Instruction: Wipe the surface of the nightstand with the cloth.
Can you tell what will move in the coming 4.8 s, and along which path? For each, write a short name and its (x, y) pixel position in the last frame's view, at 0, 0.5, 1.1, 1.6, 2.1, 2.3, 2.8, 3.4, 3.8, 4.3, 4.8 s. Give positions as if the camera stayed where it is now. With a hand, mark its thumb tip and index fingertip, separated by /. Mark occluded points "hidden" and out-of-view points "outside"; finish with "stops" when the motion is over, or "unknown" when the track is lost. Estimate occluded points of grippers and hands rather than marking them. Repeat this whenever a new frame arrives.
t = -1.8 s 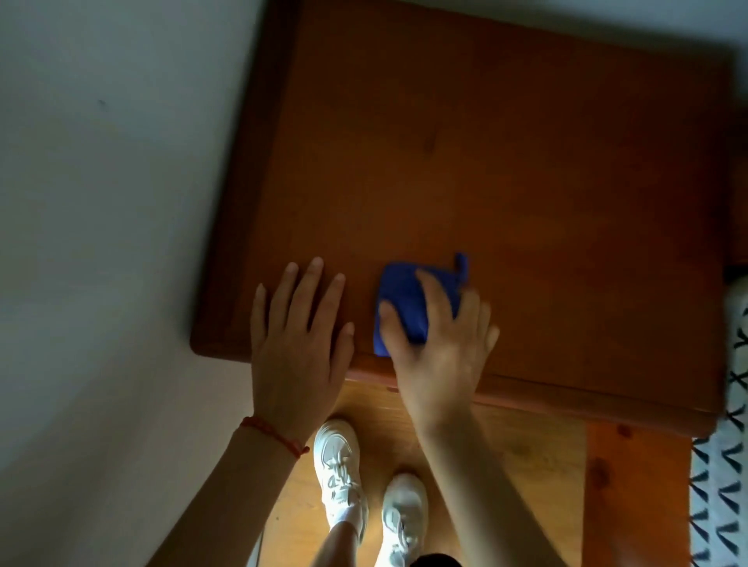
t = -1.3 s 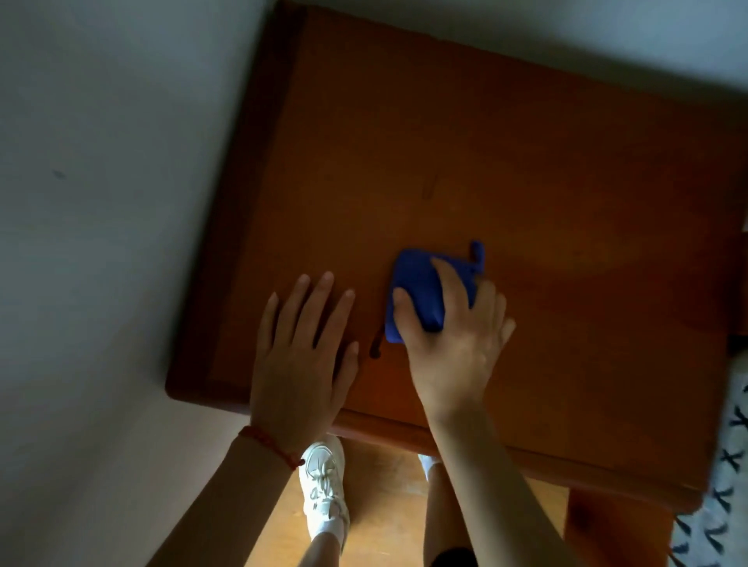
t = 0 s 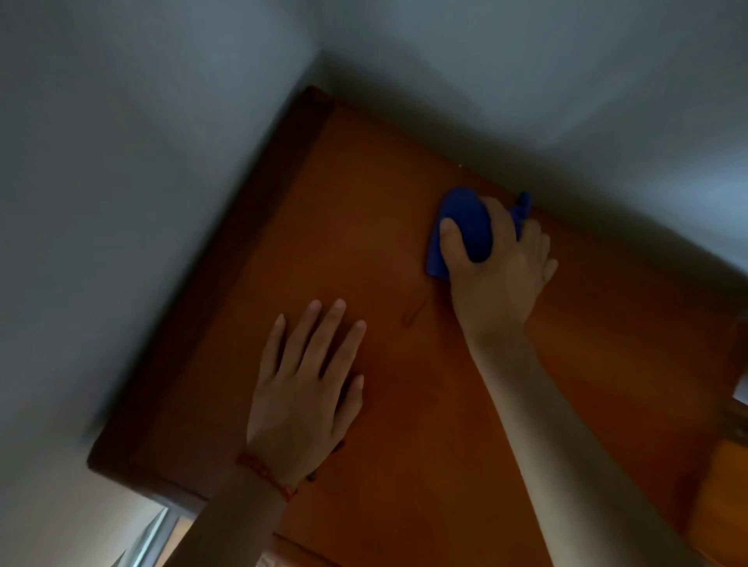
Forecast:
blue cloth: (470, 231) (450, 202) (409, 200) (366, 287) (294, 412) (267, 458) (242, 452) (206, 436) (230, 475) (158, 476) (149, 406)
left hand: (362, 363)/(357, 314) (360, 365)/(357, 316) (274, 388)/(267, 338) (264, 404)/(260, 355) (207, 457)/(206, 405) (208, 454)/(208, 403) (166, 464)/(161, 412) (178, 472)/(154, 428) (204, 542)/(161, 513) outside/(166, 531) (211, 514)/(168, 484)
right hand: (449, 222)/(485, 196) (425, 187)/(457, 163) (387, 185)/(427, 163) (337, 278)/(384, 255) (265, 403)/(317, 382) (236, 446)/(287, 424) (203, 444)/(260, 411) (167, 455)/(202, 393) (191, 508)/(211, 442) (117, 513)/(147, 445) (104, 444)/(132, 375)

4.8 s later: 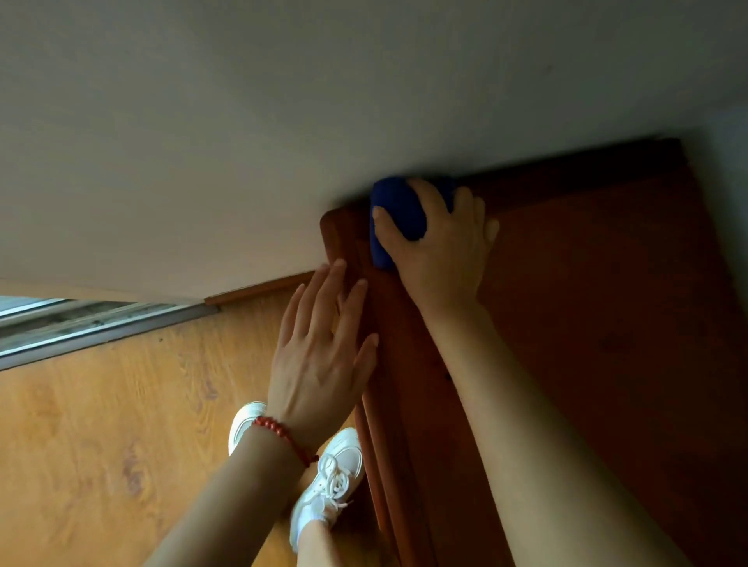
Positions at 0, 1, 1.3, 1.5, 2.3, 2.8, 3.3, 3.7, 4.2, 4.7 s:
blue cloth: (407, 217) (476, 228) (487, 207) (519, 266) (575, 234) (626, 195) (667, 168) (674, 176) (706, 237) outside
left hand: (370, 325)/(352, 277) (432, 283)/(407, 235) (430, 281)/(404, 234) (463, 272)/(439, 223) (527, 248)/(506, 202) (529, 251)/(507, 203) (527, 249)/(504, 202) (528, 249)/(505, 204) (532, 258)/(508, 214) (524, 314)/(484, 243)
right hand: (376, 209)/(408, 189) (457, 219)/(481, 197) (467, 197)/(488, 176) (495, 254)/(515, 235) (560, 222)/(575, 207) (612, 176)/(634, 165) (665, 147)/(690, 144) (676, 157)/(697, 155) (698, 219)/(733, 209) outside

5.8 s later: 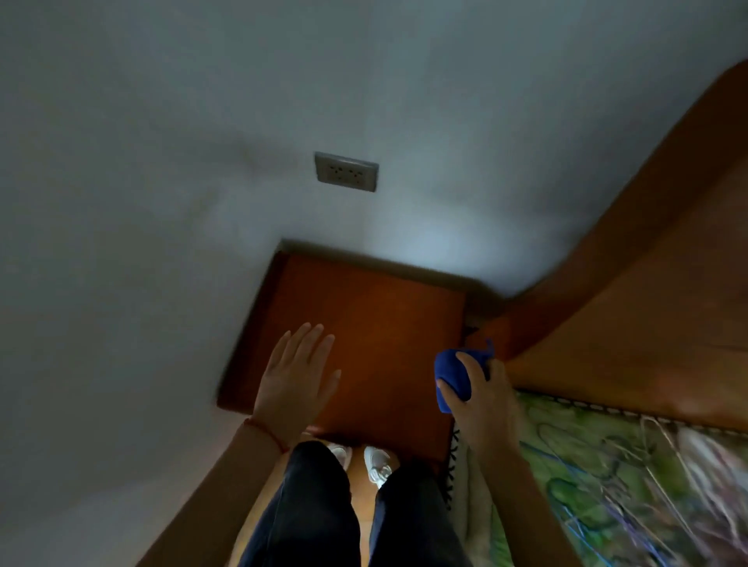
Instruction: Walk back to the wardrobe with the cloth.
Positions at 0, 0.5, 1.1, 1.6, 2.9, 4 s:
blue cloth: (459, 376) (578, 534) outside outside hidden hidden
left hand: (339, 356)/(324, 344) (437, 407)/(423, 377) outside outside unknown
right hand: (439, 387)/(459, 359) (546, 526)/(589, 515) outside outside unknown

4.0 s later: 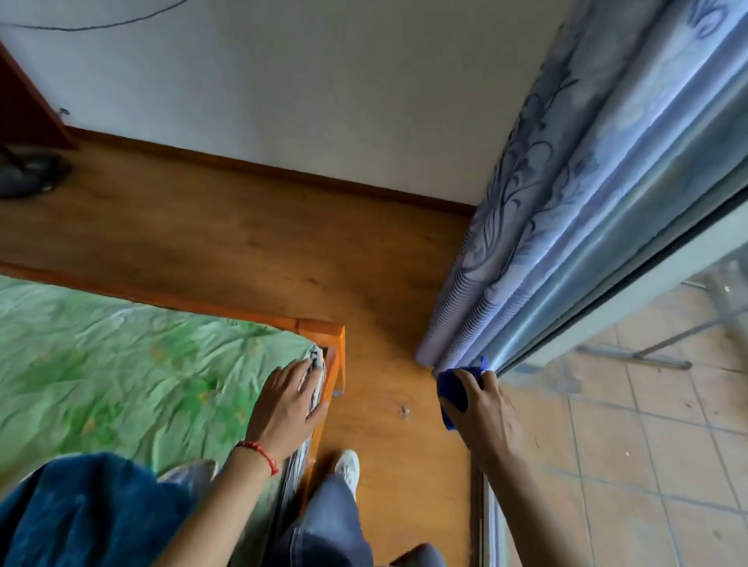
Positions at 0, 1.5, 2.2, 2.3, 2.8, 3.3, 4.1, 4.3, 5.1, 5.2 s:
blue cloth: (458, 394) (331, 128) (212, 81) (202, 74) (130, 69) (32, 54) outside outside outside outside
left hand: (324, 396)/(314, 380) (265, 156)/(251, 165) (189, 141)/(162, 135) (179, 133)/(152, 127) (105, 123)/(76, 116) outside outside outside outside outside
right hand: (442, 412)/(454, 382) (322, 130)/(323, 119) (217, 91)/(207, 81) (206, 84)/(196, 74) (133, 77)/(123, 67) (33, 62)/(21, 50) outside outside outside outside

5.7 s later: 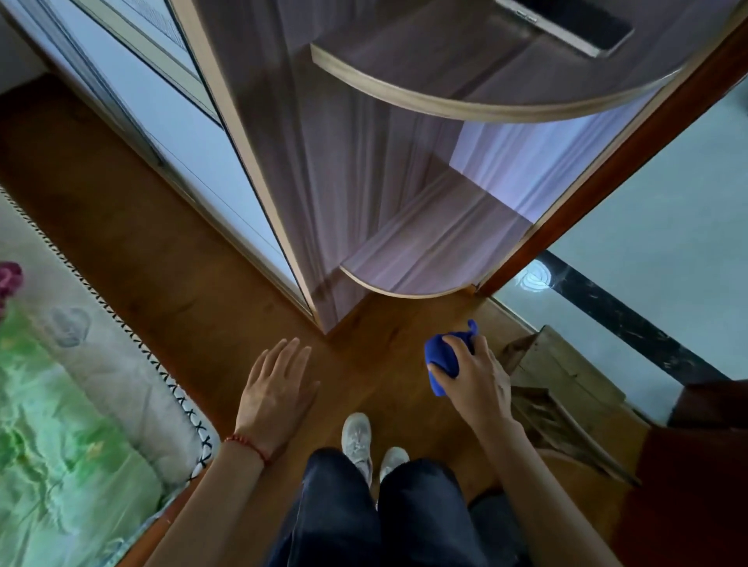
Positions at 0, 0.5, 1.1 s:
blue cloth: (445, 358) (424, 295) (407, 267)
left hand: (318, 366)/(301, 359) (341, 321)/(327, 316) (336, 313)/(322, 306)
right hand: (432, 361)/(447, 335) (413, 294)/(425, 278) (401, 265)/(407, 255)

